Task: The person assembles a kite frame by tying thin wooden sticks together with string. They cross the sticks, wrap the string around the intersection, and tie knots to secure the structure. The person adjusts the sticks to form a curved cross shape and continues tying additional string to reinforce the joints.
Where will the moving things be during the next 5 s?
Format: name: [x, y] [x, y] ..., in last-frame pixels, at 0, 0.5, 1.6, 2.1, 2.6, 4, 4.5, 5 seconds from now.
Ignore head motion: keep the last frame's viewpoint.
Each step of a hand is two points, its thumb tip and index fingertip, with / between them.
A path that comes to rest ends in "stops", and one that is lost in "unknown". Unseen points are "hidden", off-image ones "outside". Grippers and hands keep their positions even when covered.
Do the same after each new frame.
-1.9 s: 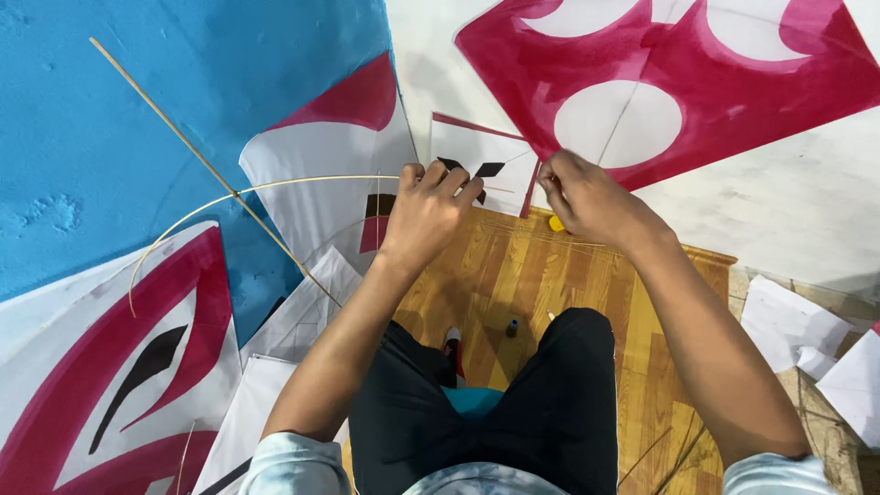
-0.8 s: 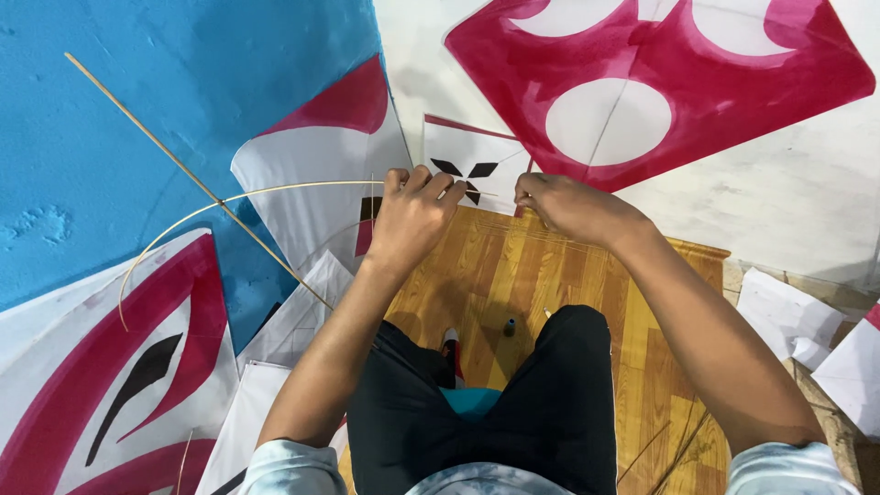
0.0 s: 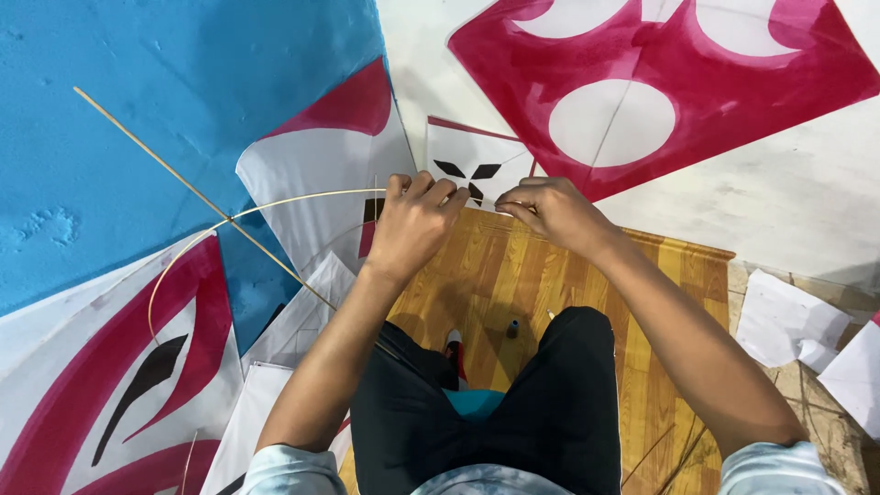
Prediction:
crossed bamboo stick kite frame: [228, 219] [216, 201] [205, 203] [201, 203] [189, 238] [193, 226] [183, 243] [207, 230]
left hand: [453, 198]/[461, 196] [472, 224]/[483, 228] [479, 228]/[469, 236] [477, 227]/[470, 234] [466, 228]/[471, 239] [485, 232]/[476, 242] [482, 232]/[474, 241] [488, 231]/[483, 239]
right hand: [501, 211]/[499, 210] [499, 231]/[495, 229] [496, 226]/[501, 229] [484, 237]/[486, 246] [496, 236]/[496, 242] [498, 231]/[497, 239] [505, 237]/[501, 242] [502, 237]/[502, 245]

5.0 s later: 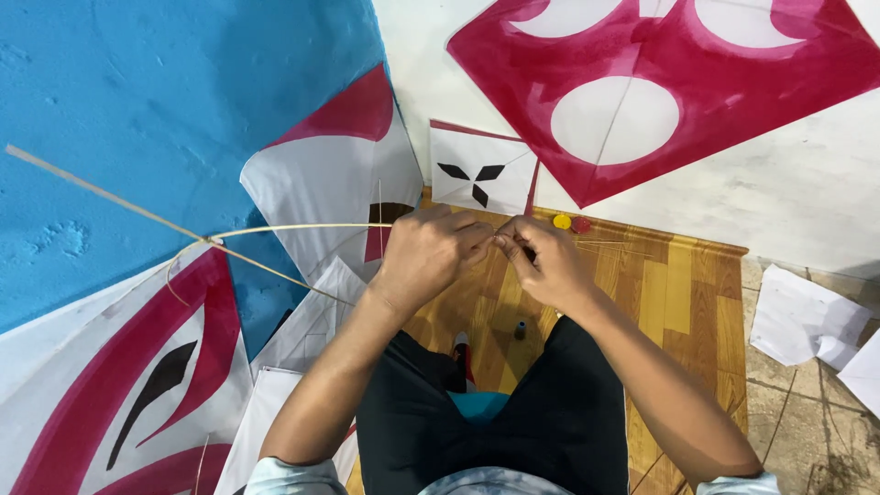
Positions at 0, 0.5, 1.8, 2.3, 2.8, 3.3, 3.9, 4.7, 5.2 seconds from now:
crossed bamboo stick kite frame: [208, 241] [186, 252] [188, 266] [155, 262] [183, 263] [131, 284] [158, 273] [213, 241] [239, 200]
left hand: [484, 234]/[479, 242] [480, 241]/[476, 252] [477, 245]/[474, 253] [467, 252]/[462, 265] [480, 266]/[479, 269] [466, 263]/[464, 269] [474, 268]/[462, 273] [138, 236]/[39, 242] [235, 175]/[216, 138]
right hand: [499, 240]/[500, 248] [504, 239]/[503, 243] [491, 252]/[492, 266] [496, 255]/[498, 263] [495, 257]/[496, 270] [488, 268]/[486, 266] [491, 268]/[484, 266] [515, 268]/[510, 265] [525, 265]/[516, 269]

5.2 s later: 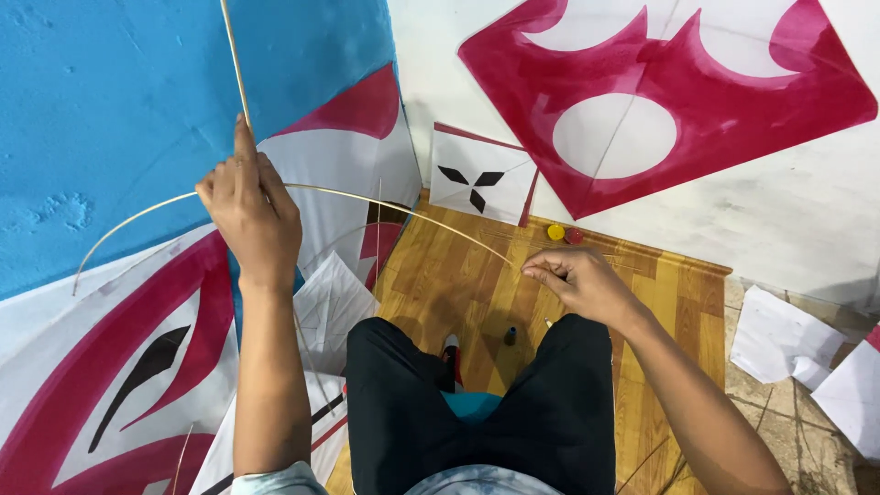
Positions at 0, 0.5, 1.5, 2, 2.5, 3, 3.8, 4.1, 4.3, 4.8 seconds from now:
crossed bamboo stick kite frame: [257, 184] [248, 191] [276, 148] [327, 172] [386, 223] [400, 229] [376, 256] [394, 261] [412, 252] [420, 244]
left hand: [254, 159]/[240, 121] [249, 166]/[242, 128] [294, 131]/[304, 101] [358, 166]/[385, 146] [406, 203]/[442, 190] [422, 223]/[447, 210] [499, 249]/[487, 255] [531, 263]/[524, 266] [558, 263]/[562, 262] [572, 276]/[577, 274]
right hand: [531, 269]/[522, 272] [535, 277]/[533, 280] [612, 288]/[606, 290] [600, 252]/[588, 243] [568, 203]/[564, 197] [545, 194]/[542, 185] [520, 249]/[517, 242] [556, 265]/[553, 253] [593, 285]/[586, 269] [596, 290]/[591, 270]

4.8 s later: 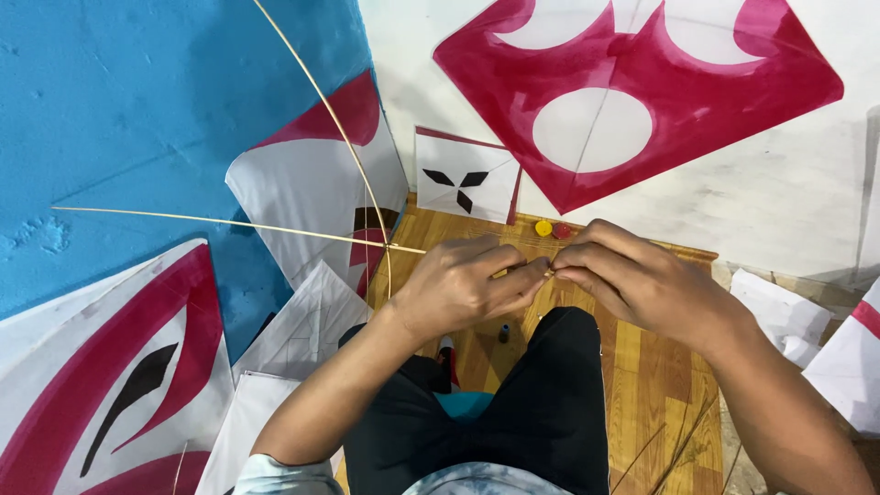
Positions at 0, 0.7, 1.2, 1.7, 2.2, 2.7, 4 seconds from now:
left hand: [538, 268]/[541, 266] [521, 274]/[528, 273] [534, 272]/[530, 272] [533, 273]/[524, 268] [537, 284]/[530, 271] [531, 276]/[523, 271] [520, 277]/[527, 269]
right hand: [561, 280]/[555, 262] [540, 271]/[541, 281] [540, 272]/[547, 288] [551, 273]/[546, 281] [541, 269]/[540, 280] stops

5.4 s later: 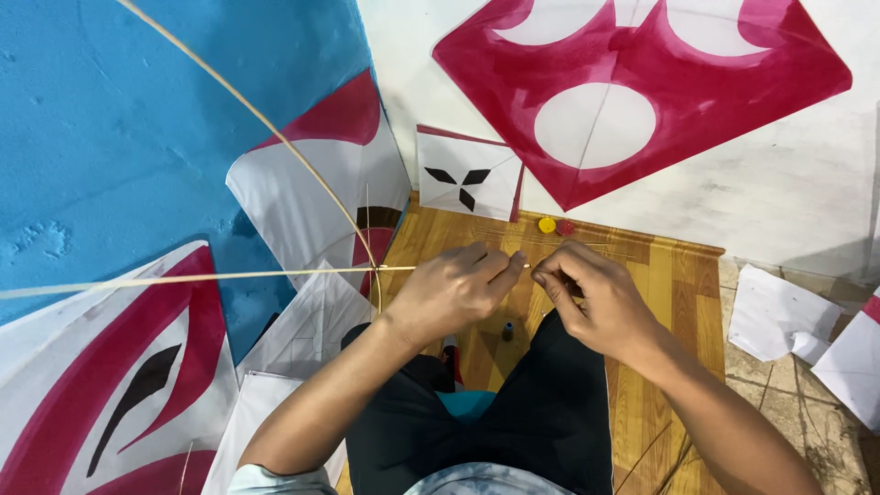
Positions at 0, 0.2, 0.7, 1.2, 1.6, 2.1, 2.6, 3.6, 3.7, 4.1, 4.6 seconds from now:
crossed bamboo stick kite frame: [377, 268] [382, 270] [384, 279] [383, 266] [384, 357] [391, 339] [420, 257] [294, 221] [271, 221] [261, 224] [232, 234]
left hand: [505, 268]/[520, 262] [510, 275]/[524, 273] [515, 287]/[528, 281] [513, 284]/[525, 279] [502, 283]/[485, 266] [418, 233]/[392, 214] [349, 207]/[359, 199] [288, 195]/[285, 177] [268, 195]/[264, 177] [246, 200]/[244, 181] [226, 209]/[216, 179]
right hand: [540, 272]/[541, 284] [546, 269]/[544, 281] [539, 274]/[544, 291] [548, 280]/[544, 288] [533, 233]/[517, 237] [462, 270]/[444, 267] [464, 252]/[449, 253] [474, 184]/[449, 168] [491, 195]/[470, 177] [495, 232]/[482, 231] [488, 244]/[495, 257]

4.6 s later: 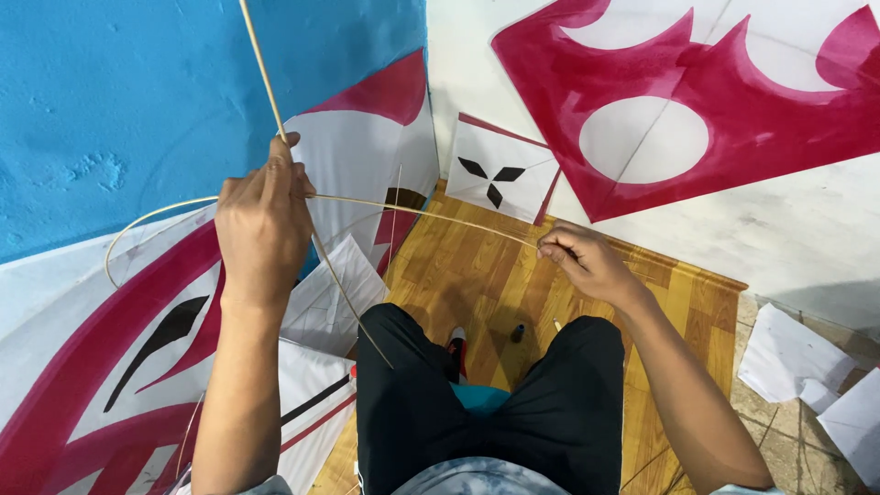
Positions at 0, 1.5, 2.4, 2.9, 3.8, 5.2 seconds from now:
crossed bamboo stick kite frame: [297, 194] [259, 187] [314, 159] [318, 159] [350, 24] [396, 122]
left hand: [299, 167]/[296, 136] [501, 232]/[504, 229] [351, 285]/[324, 275] [386, 237]/[393, 213] [382, 160]/[383, 125] [403, 116]/[409, 139]
right hand: [541, 244]/[545, 258] [533, 244]/[527, 246] [547, 232]/[537, 237] [571, 174]/[557, 177] [609, 142]/[596, 143] [665, 202]/[656, 196]

